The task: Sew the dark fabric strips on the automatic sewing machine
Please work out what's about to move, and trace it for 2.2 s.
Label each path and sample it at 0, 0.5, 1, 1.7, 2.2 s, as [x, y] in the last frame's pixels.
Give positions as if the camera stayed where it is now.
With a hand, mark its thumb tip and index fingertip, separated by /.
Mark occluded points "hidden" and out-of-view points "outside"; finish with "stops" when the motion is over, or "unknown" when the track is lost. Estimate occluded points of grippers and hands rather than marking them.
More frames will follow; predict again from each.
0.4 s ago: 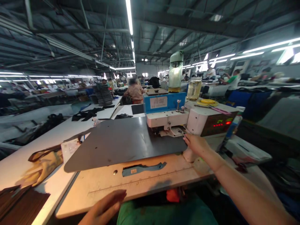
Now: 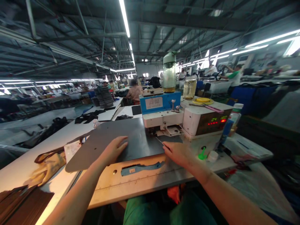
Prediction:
thin metal tweezers: [160, 141] [151, 135] [152, 136] [154, 136] [177, 132]
right hand: [165, 147]/[163, 148] [154, 139]/[154, 140] [156, 141]/[154, 138] [158, 143]/[156, 140] [178, 137]/[180, 137]

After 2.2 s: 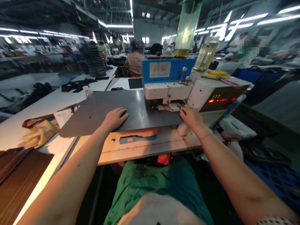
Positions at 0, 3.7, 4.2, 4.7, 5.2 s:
dark fabric strip: hidden [83, 136] [159, 121] [160, 137] [161, 138]
left hand: [127, 115]/[126, 111] [83, 166]/[89, 150] [160, 151]/[171, 137] [150, 119]/[149, 114] [150, 117]/[149, 113]
right hand: [181, 112]/[181, 113] [104, 166]/[101, 157] [163, 113]/[155, 109] [154, 115]/[153, 115] [154, 110]/[153, 110]

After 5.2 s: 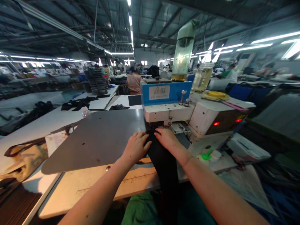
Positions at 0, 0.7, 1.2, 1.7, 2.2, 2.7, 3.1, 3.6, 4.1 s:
dark fabric strip: [165, 167] [163, 170] [163, 170] [162, 171] [161, 168] [160, 162] [157, 156] [155, 151] [153, 147]

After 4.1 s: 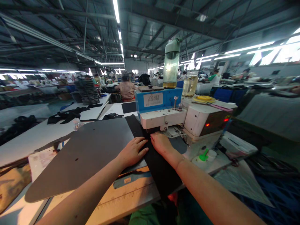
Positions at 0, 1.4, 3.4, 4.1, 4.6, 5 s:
dark fabric strip: [152, 154] [138, 128] [115, 200] [114, 208] [109, 212] [116, 205]
left hand: [148, 149]/[149, 141] [137, 136]/[141, 132] unknown
right hand: [152, 137]/[152, 139] [152, 136]/[151, 138] [194, 168]/[192, 165] [190, 169]/[184, 167] [185, 170]/[182, 171] [178, 171]/[177, 174]

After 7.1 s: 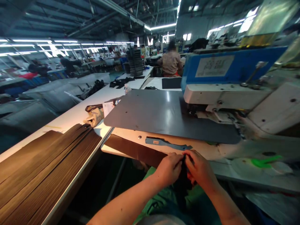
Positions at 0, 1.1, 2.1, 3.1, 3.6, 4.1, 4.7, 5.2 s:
dark fabric strip: [146, 154] [157, 148] [158, 153] [156, 150] stops
dark fabric strip: hidden hidden hidden hidden [144, 145] [196, 144] [193, 145] [194, 146]
left hand: [181, 163]/[188, 159] [108, 140]/[110, 138] [125, 146]/[128, 140] unknown
right hand: [188, 155]/[183, 154] [215, 169]/[205, 160] unknown

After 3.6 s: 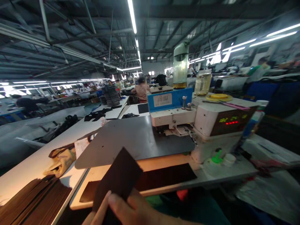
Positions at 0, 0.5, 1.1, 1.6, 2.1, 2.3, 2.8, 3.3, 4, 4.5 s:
dark fabric strip: [118, 178] [164, 160] [168, 161] [169, 162] [169, 162] [168, 163] [166, 163] [165, 162] [167, 160] [166, 158]

